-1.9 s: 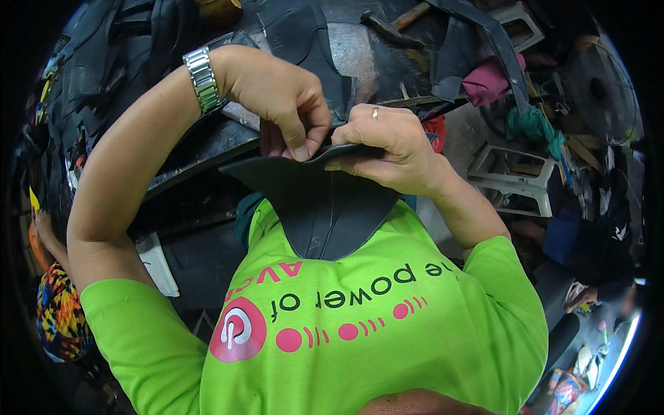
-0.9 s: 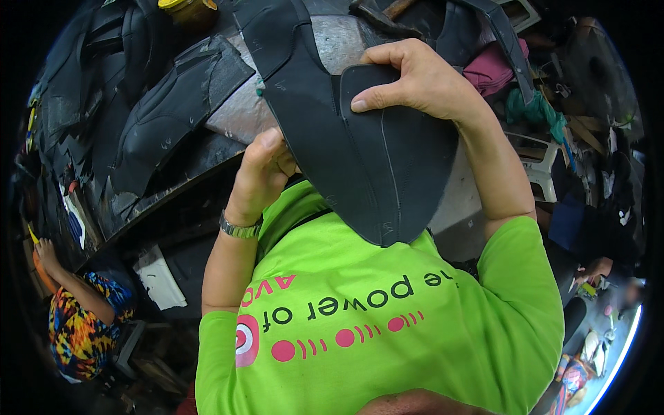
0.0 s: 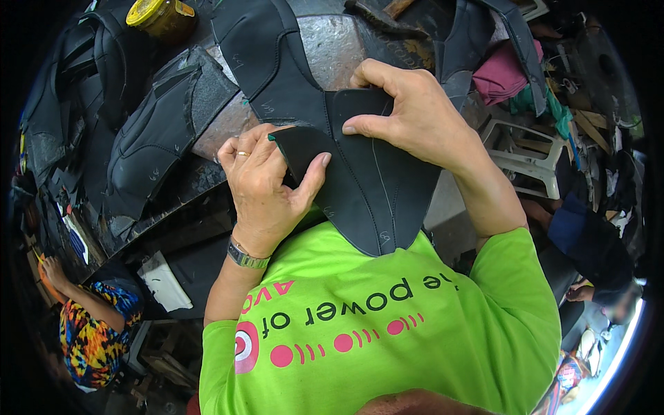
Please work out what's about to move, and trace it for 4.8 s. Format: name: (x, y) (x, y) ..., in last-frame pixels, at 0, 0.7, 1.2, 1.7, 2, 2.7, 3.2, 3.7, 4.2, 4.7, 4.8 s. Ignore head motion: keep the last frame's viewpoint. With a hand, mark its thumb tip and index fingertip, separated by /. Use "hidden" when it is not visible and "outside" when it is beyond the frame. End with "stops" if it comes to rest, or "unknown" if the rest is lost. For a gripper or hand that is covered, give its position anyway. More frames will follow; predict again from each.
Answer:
left hand: (318, 161)/(298, 146) (318, 154)/(287, 156) (319, 152)/(291, 144) (318, 151)/(291, 140) (319, 151)/(292, 138) (320, 150)/(296, 133) (319, 149)/(298, 134) (320, 149)/(296, 130) (320, 147)/(294, 131) (318, 151)/(295, 142) (319, 157)/(298, 149)
right hand: (355, 126)/(365, 87) (353, 122)/(361, 83) (352, 124)/(360, 83) (353, 102)/(358, 81) (346, 118)/(354, 81) (347, 111)/(349, 79) (345, 100)/(340, 79) (340, 101)/(338, 76) (333, 98)/(330, 66) (335, 108)/(315, 59) (339, 118)/(315, 73)

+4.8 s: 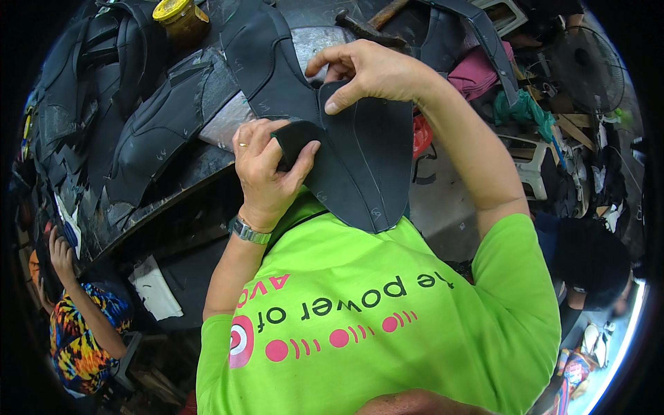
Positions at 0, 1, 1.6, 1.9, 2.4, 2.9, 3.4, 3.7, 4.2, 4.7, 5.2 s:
black shoe vamp with tongue: (358, 158) (353, 162) (351, 165) (349, 166) (349, 169) (344, 162) (332, 135) (332, 133) (327, 143) (321, 143) (323, 147)
long black padded shoe quarter panel: (259, 54) (267, 54) (267, 60) (260, 64) (255, 69) (243, 62) (250, 21) (247, 21) (243, 34) (236, 40) (243, 45)
left hand: (313, 146)/(295, 138) (298, 141)/(285, 139) (275, 144)/(261, 141) (270, 139)/(251, 131) (262, 141)/(248, 140) (271, 131)/(265, 116) (258, 89)/(247, 76) (263, 88)/(239, 68) (282, 95)/(281, 82) (279, 94)/(281, 84) (285, 99)/(285, 88)
right hand: (331, 112)/(310, 75) (323, 138)/(342, 114) (322, 142)/(356, 114) (318, 145)/(358, 113) (320, 147)/(344, 122) (302, 139)/(329, 107) (391, 20)/(373, 5) (385, 18)/(364, 7) (311, 93)/(313, 73) (310, 90)/(311, 67) (312, 87)/(311, 77)

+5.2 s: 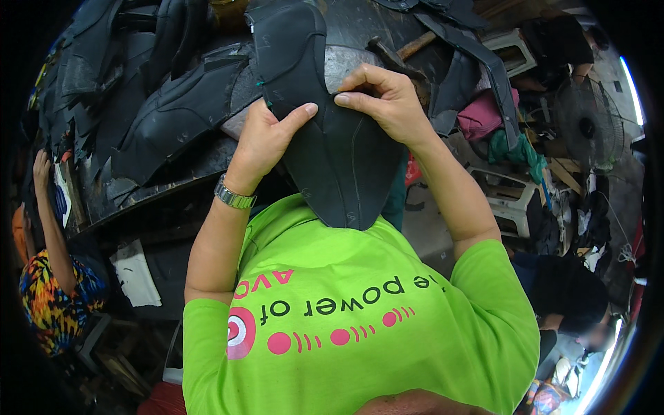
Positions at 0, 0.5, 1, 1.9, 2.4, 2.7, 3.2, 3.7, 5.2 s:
long black padded shoe quarter panel: (288, 50) (311, 45) (309, 46) (310, 49) (302, 49) (296, 48) (290, 44) stops
hammer with wooden handle: (403, 53) (403, 53) (397, 55) (370, 113) (389, 106) (397, 121) (353, 124) (351, 90) (405, 107)
left hand: (314, 110)/(314, 100) (325, 118)/(307, 101) (322, 117)/(282, 68) (309, 115)/(280, 67) (297, 114)/(276, 77) (295, 117)/(271, 77) (281, 95)/(263, 68) (271, 78)/(260, 68) (269, 69)/(260, 59)
right hand: (341, 104)/(341, 95) (339, 102)/(339, 88) (412, 57)/(399, 43) (374, 122)/(373, 96) (367, 140)/(365, 110) (365, 156)/(364, 136) (362, 141)/(357, 109) (345, 134)/(342, 101) (394, 144)/(399, 110)

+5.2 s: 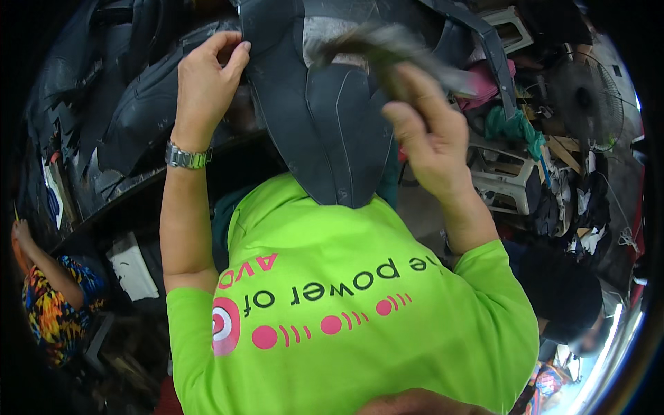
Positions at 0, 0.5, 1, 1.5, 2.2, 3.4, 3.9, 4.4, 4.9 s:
black shoe vamp with tongue: (327, 133) (328, 135) (328, 135) (340, 133) (329, 131) (311, 100) (302, 91) stops
long black padded shoe quarter panel: (272, 17) (277, 19) (276, 15) (267, 10) outside (229, 1) outside outside outside
hammer with wooden handle: (386, 62) (456, 41) (356, 66) (373, 37) (394, 4) stops
left hand: (248, 44)/(239, 35) (250, 42)/(244, 30) (252, 42)/(242, 25) (372, 89)/(357, 62) (328, 72)/(282, 60) (260, 35)/(260, 29) (263, 39)/(268, 35) (268, 43)/(269, 35) (277, 44)/(278, 35)
right hand: (381, 110)/(385, 75) (393, 94)/(404, 48) (368, 93)/(367, 68) outside outside (327, 110)/(325, 55) (317, 93)/(324, 51) (309, 97)/(320, 58) (316, 91)/(330, 57)

